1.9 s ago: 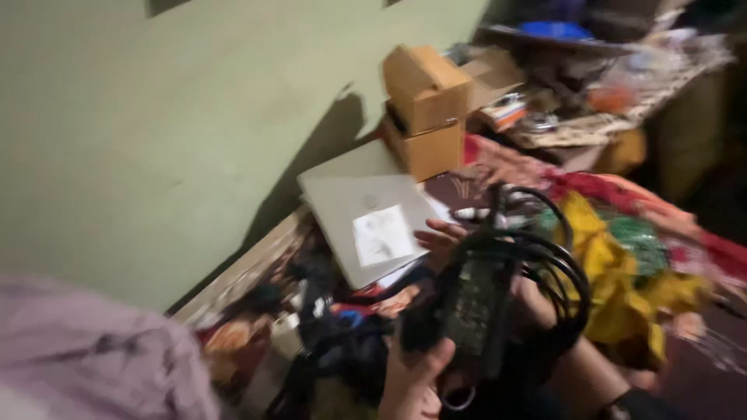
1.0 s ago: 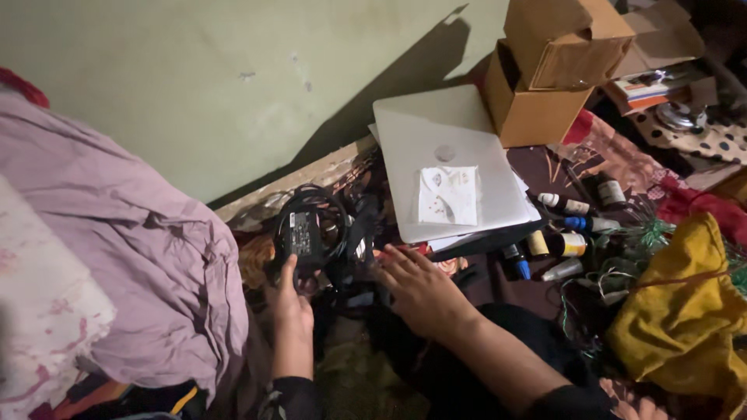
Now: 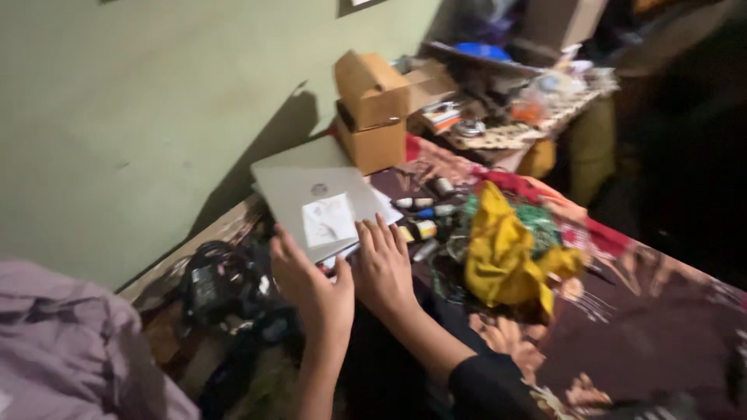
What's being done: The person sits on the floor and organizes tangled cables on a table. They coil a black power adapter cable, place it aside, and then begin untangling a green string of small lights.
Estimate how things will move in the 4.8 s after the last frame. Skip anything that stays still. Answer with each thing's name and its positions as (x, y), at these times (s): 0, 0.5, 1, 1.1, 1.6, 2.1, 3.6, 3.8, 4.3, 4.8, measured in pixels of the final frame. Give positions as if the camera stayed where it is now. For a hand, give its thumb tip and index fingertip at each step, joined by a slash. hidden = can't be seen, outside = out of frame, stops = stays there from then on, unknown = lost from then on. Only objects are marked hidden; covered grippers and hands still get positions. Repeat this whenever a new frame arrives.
yellow cloth: (508, 254) (508, 254) (508, 254) (508, 254) (513, 251) (502, 248) (383, 261) stops
black wired earphones with blue earbuds: hidden hidden hidden hidden hidden hidden (487, 304) (488, 305) (499, 255) (495, 238)
left hand: (341, 257)/(278, 227) (469, 250)/(437, 205) (511, 267)/(499, 231) (509, 275)/(501, 235) (506, 282)/(493, 231) (503, 287)/(504, 259) (459, 308)/(450, 297) (464, 311)/(456, 303) (505, 233)/(511, 233) (472, 219)/(470, 215)
right hand: (352, 255)/(363, 221) (456, 219)/(484, 173) (539, 246)/(559, 203) (547, 257)/(566, 212) (537, 288)/(551, 243) (525, 305)/(524, 269) (522, 312)/(507, 289) (524, 313)/(509, 289) (529, 266)/(511, 263) (544, 255)/(537, 251)

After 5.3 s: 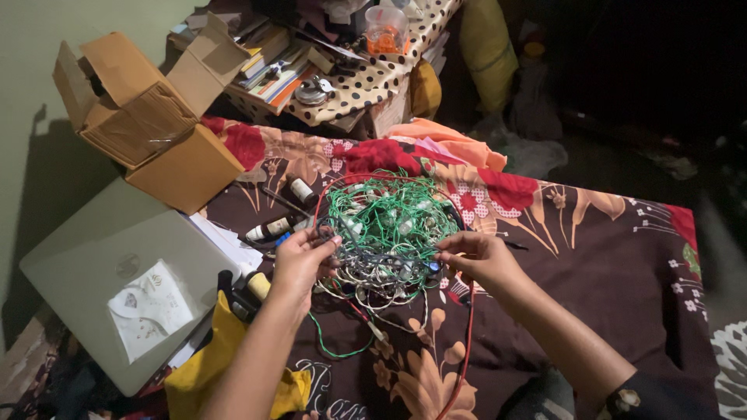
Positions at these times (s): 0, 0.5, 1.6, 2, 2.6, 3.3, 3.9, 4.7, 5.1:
black wired earphones with blue earbuds: (379, 254) (381, 251) (390, 239) (391, 242) (401, 268) (407, 282) (412, 276) (363, 299) (364, 295)
left hand: (338, 241)/(332, 235) (330, 249)/(333, 239) (355, 238)/(358, 224) (362, 238)/(371, 226) (373, 277)/(380, 239) (408, 303)/(408, 283) (387, 309)/(407, 256) (318, 241)/(335, 244) (324, 221)/(340, 221)
right hand: (442, 257)/(435, 252) (446, 261)/(441, 253) (449, 265)/(444, 257) (435, 268)/(425, 260) (448, 284)/(431, 271) (455, 278)/(430, 266) (439, 300)/(427, 292) (423, 342)/(411, 326) (408, 328)/(399, 314)

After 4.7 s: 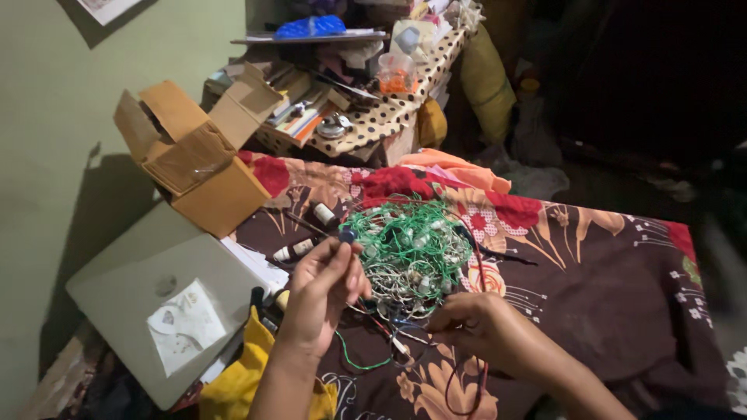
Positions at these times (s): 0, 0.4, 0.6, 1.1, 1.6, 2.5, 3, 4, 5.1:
black wired earphones with blue earbuds: (385, 301) (387, 295) (392, 285) (426, 272) (434, 279) (435, 276) (436, 275) (434, 276) (433, 292)
left hand: (345, 249)/(360, 251) (352, 230)/(365, 231) (340, 226)/(352, 213) (402, 263)/(413, 258) (415, 272)/(407, 245) (403, 279)/(400, 274) (408, 277)/(409, 275) (400, 268)/(402, 264) (406, 270)/(426, 270)
right hand: (441, 340)/(428, 327) (426, 327)/(417, 315) (426, 309)/(419, 297) (442, 293)/(442, 282) (453, 287)/(437, 281) (461, 276)/(446, 275) (462, 276)/(450, 275) (452, 291)/(438, 285) (442, 295)/(441, 290)

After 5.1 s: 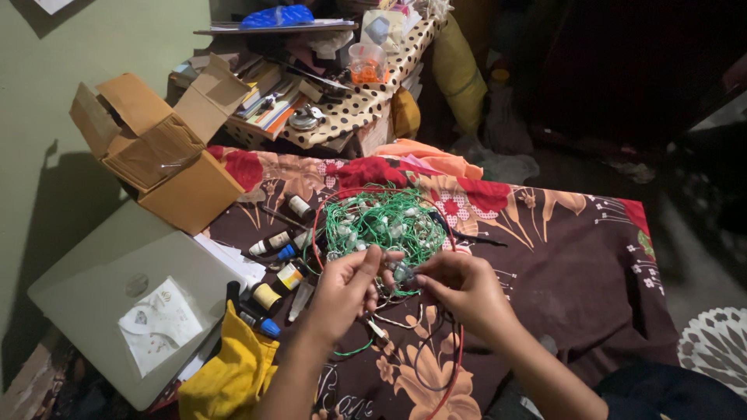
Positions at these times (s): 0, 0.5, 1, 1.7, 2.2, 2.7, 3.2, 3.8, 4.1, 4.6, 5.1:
black wired earphones with blue earbuds: (409, 278) (420, 266) (431, 259) (427, 258) (415, 260) (405, 263) (412, 276) (409, 276) (402, 273) (404, 268) (415, 251)
left hand: (381, 257)/(401, 257) (372, 257)/(382, 264) (361, 255)/(371, 266) (358, 257)/(367, 266) (356, 256)/(366, 263) (348, 253)/(358, 262) (364, 253)/(372, 252) (360, 247)/(372, 250) (356, 243)/(369, 244) (379, 249)/(384, 249) (389, 272)/(385, 266)
right hand: (418, 281)/(416, 276) (443, 256)/(443, 259) (461, 244)/(465, 269) (500, 225)/(467, 229) (476, 240)/(444, 232) (482, 233)/(443, 262) (444, 257)/(462, 283) (437, 251)/(422, 260) (435, 257)/(452, 232) (421, 269)/(411, 267) (436, 255)/(424, 254)

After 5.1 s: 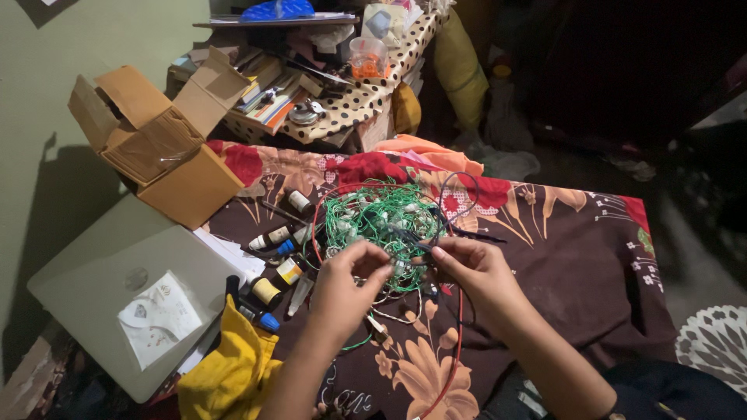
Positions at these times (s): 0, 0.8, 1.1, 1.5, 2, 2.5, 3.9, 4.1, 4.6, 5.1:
black wired earphones with blue earbuds: (416, 247) (401, 274) (410, 270) (396, 279) (390, 257) (418, 249) (432, 258) (420, 263) (424, 271) (419, 261)
left hand: (389, 268)/(385, 262) (377, 250)/(372, 244) (405, 274)/(397, 258) (354, 243)/(356, 247) (312, 232)/(311, 231) (431, 273)/(406, 273) (371, 257)/(362, 235) (413, 272)/(401, 261) (411, 277)/(410, 275) (352, 252)/(338, 243)
right hand: (437, 252)/(424, 251) (423, 274)/(411, 274) (425, 271)/(410, 273) (421, 277)/(405, 273) (443, 259)/(425, 249) (435, 262)/(422, 242) (435, 262)/(439, 247) (423, 270)/(428, 256) (426, 274)/(430, 262) (440, 258)/(443, 254)

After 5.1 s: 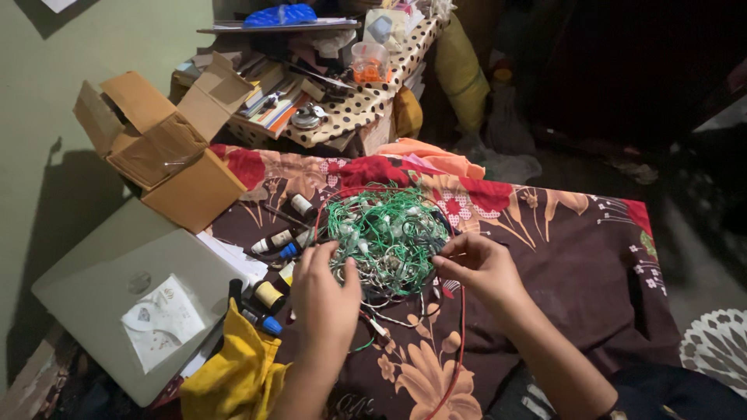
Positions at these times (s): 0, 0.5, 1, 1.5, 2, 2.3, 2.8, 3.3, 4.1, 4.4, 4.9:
black wired earphones with blue earbuds: (418, 264) (413, 271) (424, 243) (365, 237) (407, 260) (414, 268) (412, 282) (396, 263) (406, 265) stops
left hand: (351, 256)/(337, 246) (406, 283)/(407, 251) (356, 263)/(362, 251) (309, 236)/(273, 213) (380, 268)/(362, 237) (412, 285)/(400, 270) (362, 254)/(358, 243) (364, 257)/(353, 241) (389, 271)/(389, 256) (382, 266)/(386, 248) (391, 275)/(386, 249)
right hand: (439, 261)/(443, 256) (423, 281)/(425, 268) (462, 241)/(460, 232) (434, 254)/(429, 243) (431, 267)/(424, 258) (433, 262)/(424, 258) (445, 246)/(418, 270) (442, 253)/(428, 257) (426, 272)/(420, 268) (430, 267)/(425, 265) (429, 267)/(428, 258)

